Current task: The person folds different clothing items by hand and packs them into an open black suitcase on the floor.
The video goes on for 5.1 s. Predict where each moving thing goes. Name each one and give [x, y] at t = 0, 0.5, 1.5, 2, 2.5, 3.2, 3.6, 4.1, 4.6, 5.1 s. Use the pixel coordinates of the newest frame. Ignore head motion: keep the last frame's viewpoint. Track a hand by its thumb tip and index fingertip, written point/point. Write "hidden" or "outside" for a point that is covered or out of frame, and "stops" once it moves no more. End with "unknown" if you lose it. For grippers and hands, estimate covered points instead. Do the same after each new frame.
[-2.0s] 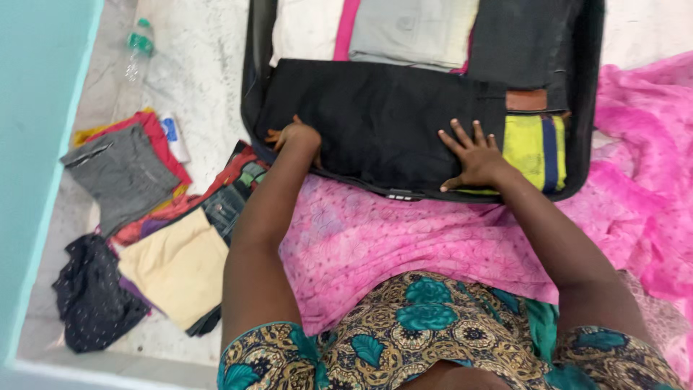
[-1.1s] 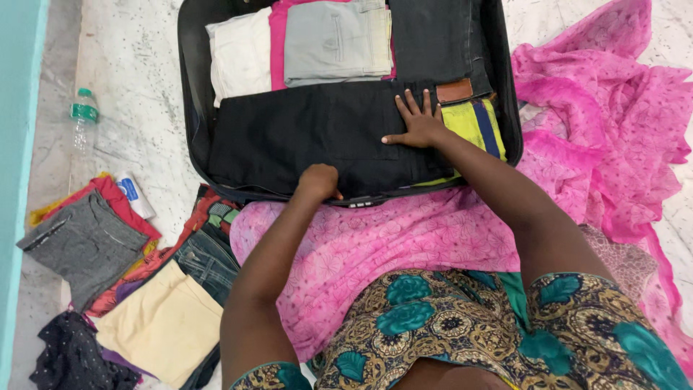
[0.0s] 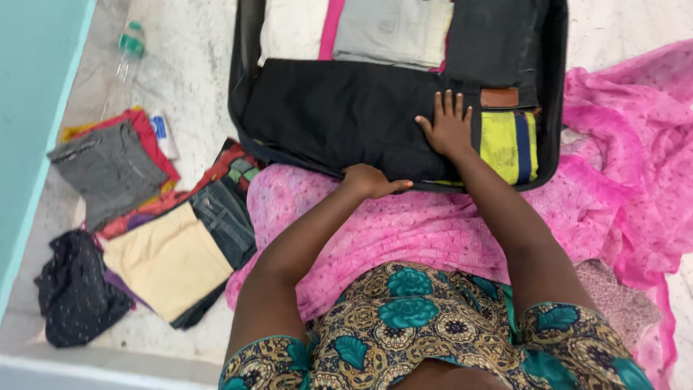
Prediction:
left hand: [409, 188]/[376, 186] [427, 251]/[451, 214] [482, 387]/[559, 335] unknown
right hand: [417, 120]/[439, 93] [421, 112]/[440, 89] [423, 104]/[440, 86] [434, 108]/[451, 92] [436, 102]/[453, 89] [442, 120]/[458, 100] [439, 117]/[456, 99] [439, 119]/[455, 100] [438, 114]/[455, 94] [429, 118]/[451, 91]

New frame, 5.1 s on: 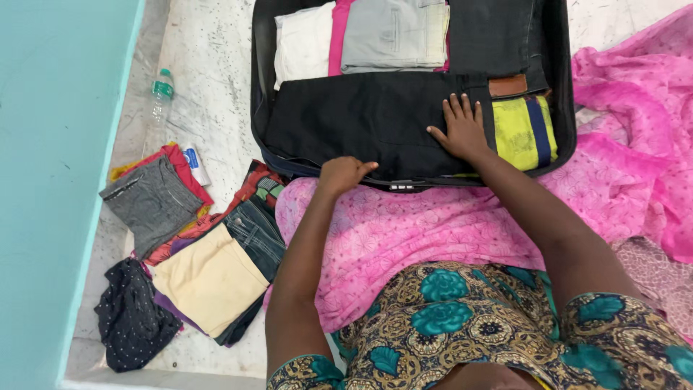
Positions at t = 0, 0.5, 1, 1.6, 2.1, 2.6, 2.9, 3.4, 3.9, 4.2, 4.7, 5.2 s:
cream trousers: [211, 278] [211, 278] [211, 278] [211, 278] [211, 278] [211, 278] [211, 278] [211, 278] [211, 278] [211, 278] [185, 261] [159, 258]
left hand: [376, 165]/[359, 175] [400, 183]/[379, 186] [413, 200]/[380, 192] [363, 156]/[344, 146] [333, 159]/[300, 152] [329, 151]/[310, 147] [324, 174]/[302, 158] [208, 266]/[180, 279] [205, 279]/[180, 295] [249, 280]/[214, 260] [237, 277]/[218, 257] [182, 262]/[171, 252]
right hand: [429, 129]/[449, 99] [414, 134]/[427, 96] [412, 131]/[426, 95] [415, 124]/[429, 89] [417, 122]/[429, 87] [410, 120]/[421, 89] [376, 166]/[371, 137] [367, 154]/[364, 125] stops

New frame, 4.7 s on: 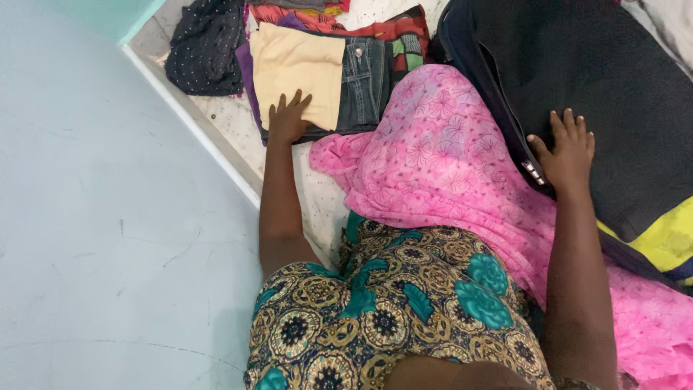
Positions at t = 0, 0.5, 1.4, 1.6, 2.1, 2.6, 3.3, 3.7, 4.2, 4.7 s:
cream trousers: [297, 75] [301, 54] hidden outside outside [685, 154] [674, 143] [677, 146] outside [659, 108]
left hand: [310, 126]/[310, 95] [292, 73]/[292, 55] [520, 192]/[552, 180] [541, 169]/[565, 163] [587, 90]/[600, 88] [597, 121]/[600, 104] [655, 196]/[654, 144] [624, 164]/[640, 156] [602, 48]/[629, 33] [527, 17]/[542, 3]
right hand: [531, 137]/[556, 112] [530, 139]/[554, 114] [647, 170]/[574, 138] [672, 221]/[577, 170] [622, 212]/[633, 190] [685, 176]/[675, 174] [658, 180]/[661, 169] [653, 178]/[654, 171] [651, 182]/[649, 177] [661, 182]/[674, 178]

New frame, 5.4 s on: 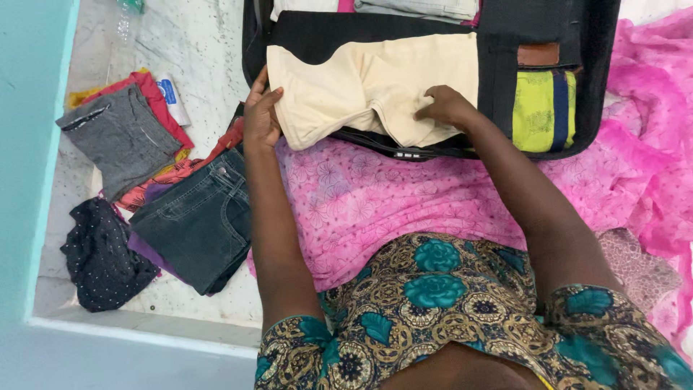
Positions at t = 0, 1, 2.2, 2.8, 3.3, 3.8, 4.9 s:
cream trousers: [371, 89] [370, 91] [420, 85] [414, 81] [412, 85] stops
left hand: [283, 91]/[273, 65] [281, 85]/[259, 60] [377, 99]/[357, 72] [381, 108]/[352, 71] [379, 109]/[347, 73] [371, 96]/[359, 85] [368, 103]/[352, 87]
right hand: [417, 118]/[428, 96] [352, 37]/[348, 24] [463, 94]/[482, 68] [386, 93]/[389, 62] [426, 66]/[442, 36] [422, 54]/[447, 24] [442, 60]/[458, 38]

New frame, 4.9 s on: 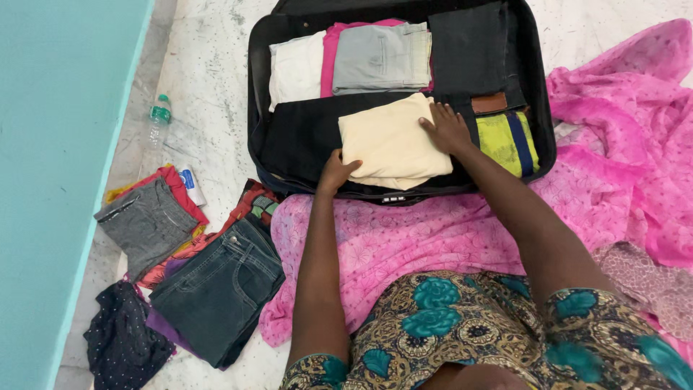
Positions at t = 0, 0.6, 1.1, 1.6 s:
left hand: [361, 162]/[346, 150] [361, 161]/[349, 143] [359, 163]/[342, 140] [355, 154]/[328, 133]
right hand: [421, 119]/[433, 99] [368, 156]/[366, 131] [408, 120]/[417, 97] [372, 139]/[379, 127]

